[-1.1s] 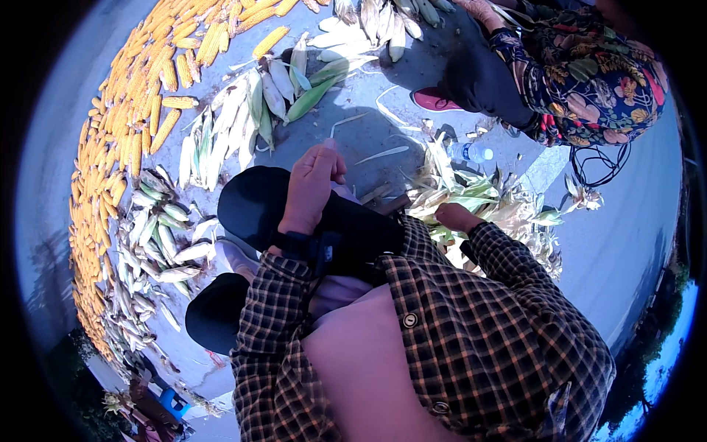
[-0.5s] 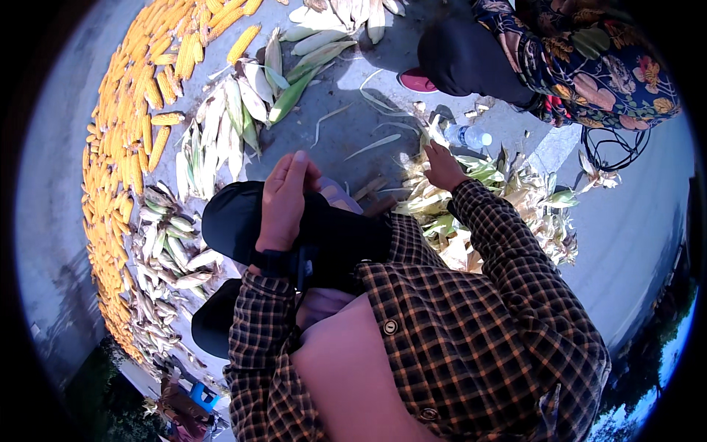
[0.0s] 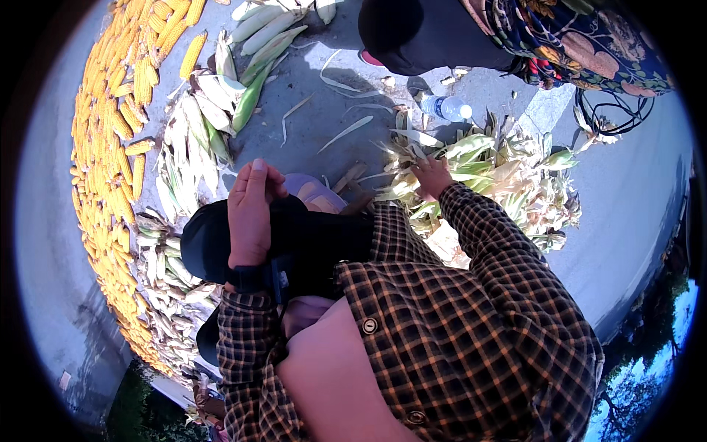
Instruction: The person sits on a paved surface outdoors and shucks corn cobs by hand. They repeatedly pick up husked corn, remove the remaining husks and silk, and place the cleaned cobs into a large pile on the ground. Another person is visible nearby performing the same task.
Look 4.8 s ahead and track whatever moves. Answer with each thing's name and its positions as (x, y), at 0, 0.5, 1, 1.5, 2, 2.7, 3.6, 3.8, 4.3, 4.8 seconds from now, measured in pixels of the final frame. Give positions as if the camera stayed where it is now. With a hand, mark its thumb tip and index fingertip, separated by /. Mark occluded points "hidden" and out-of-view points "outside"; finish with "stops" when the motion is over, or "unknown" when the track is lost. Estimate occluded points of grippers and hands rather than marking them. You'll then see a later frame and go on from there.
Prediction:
pile of loose corn husks: (486, 188) (511, 210) (520, 209) (520, 209) hidden hidden hidden hidden hidden hidden
clear plastic water bottle: hidden hidden hidden hidden (215, 239) (188, 258) (210, 374) (198, 373) (201, 365) (193, 379)
left hand: (259, 162)/(276, 173) (281, 144)/(292, 159) (263, 147)/(285, 155) (237, 159)/(288, 130) (173, 252)/(169, 246) (196, 261)/(185, 254) (209, 423)/(194, 419) (201, 418)/(192, 415) (210, 411)/(181, 403) (200, 421)/(180, 418)
right hand: (420, 190)/(414, 167) (440, 227)/(437, 213) (392, 205)/(383, 202) (278, 221)/(243, 170) (347, 124)/(352, 134) (203, 218)/(186, 197) (237, 321)/(194, 304) (223, 315)/(179, 306) (229, 309)/(183, 302) (224, 326)/(178, 314)

